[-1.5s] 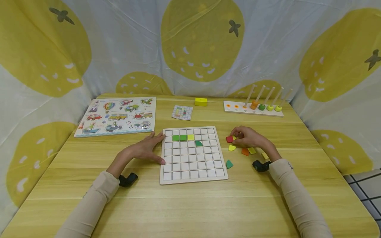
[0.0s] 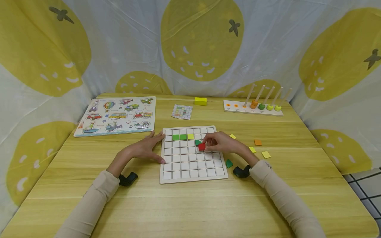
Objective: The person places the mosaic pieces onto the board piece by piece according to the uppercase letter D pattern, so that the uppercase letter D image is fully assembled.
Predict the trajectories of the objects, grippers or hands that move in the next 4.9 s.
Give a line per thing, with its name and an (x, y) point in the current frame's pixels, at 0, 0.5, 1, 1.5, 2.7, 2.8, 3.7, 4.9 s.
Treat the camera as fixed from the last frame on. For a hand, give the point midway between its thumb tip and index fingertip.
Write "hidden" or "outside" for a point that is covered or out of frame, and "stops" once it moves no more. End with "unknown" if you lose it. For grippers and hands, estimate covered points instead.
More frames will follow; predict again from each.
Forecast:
green quarter-circle tile: (229, 163) (229, 163) (229, 163) (229, 163) (229, 163) (228, 163) (227, 152) (206, 152)
right hand: (200, 148) (199, 150) (198, 150) (205, 146) (225, 160) (225, 162) (222, 153) (202, 151)

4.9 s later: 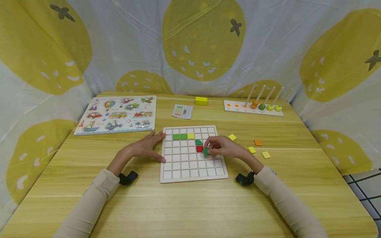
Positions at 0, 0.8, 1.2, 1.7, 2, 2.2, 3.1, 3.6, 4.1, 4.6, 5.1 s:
green quarter-circle tile: (207, 152) (201, 156) stops
yellow quarter-circle tile: hidden hidden (234, 146) (234, 146) (234, 146) (234, 146) (234, 146) (234, 146) (234, 146) (232, 147) (224, 144)
right hand: (202, 151) (199, 156) (199, 156) (198, 156) (198, 156) (198, 156) (213, 144) (232, 139) (229, 147) (228, 148) (220, 146)

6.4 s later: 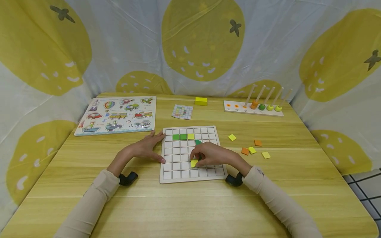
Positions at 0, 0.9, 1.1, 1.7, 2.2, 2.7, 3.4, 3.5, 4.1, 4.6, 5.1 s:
orange square tile: (258, 143) (258, 143) (258, 143) (258, 143) (258, 143) (258, 143) (258, 143) (258, 143) (253, 137) (235, 138) (217, 142)
right hand: (189, 165) (188, 165) (192, 162) (213, 150) (240, 138) (254, 139) (256, 143) (256, 143) (251, 139) (234, 139) (215, 144)

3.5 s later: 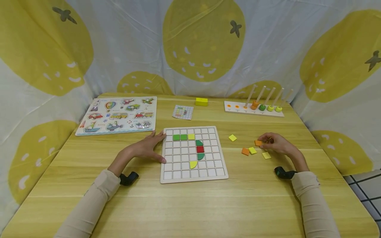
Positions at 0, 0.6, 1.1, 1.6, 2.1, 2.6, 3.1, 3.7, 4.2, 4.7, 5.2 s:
orange square tile: (258, 143) (254, 138) (236, 138) (218, 143) (198, 151) (188, 161) (186, 164) stops
right hand: (257, 144) (251, 139) (234, 139) (216, 144) (197, 153) (186, 163) (185, 166) (184, 167) (193, 160) (221, 148) (242, 147)

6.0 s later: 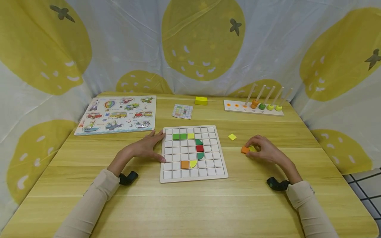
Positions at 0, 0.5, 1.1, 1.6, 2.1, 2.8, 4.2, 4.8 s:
orange square tile: (245, 150) (242, 145) (233, 145) (217, 147) (200, 151) (188, 156) (177, 165) (177, 165)
right hand: (243, 151) (241, 148) (230, 147) (215, 149) (199, 153) (185, 158) (174, 167) (180, 162)

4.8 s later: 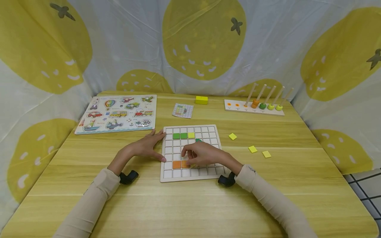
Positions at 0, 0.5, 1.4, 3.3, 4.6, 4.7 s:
yellow square tile: (233, 136) (233, 136) (233, 136) (212, 135) (183, 150) (181, 151)
right hand: (180, 162) (204, 146) (231, 135) (211, 136) (181, 152) (179, 153)

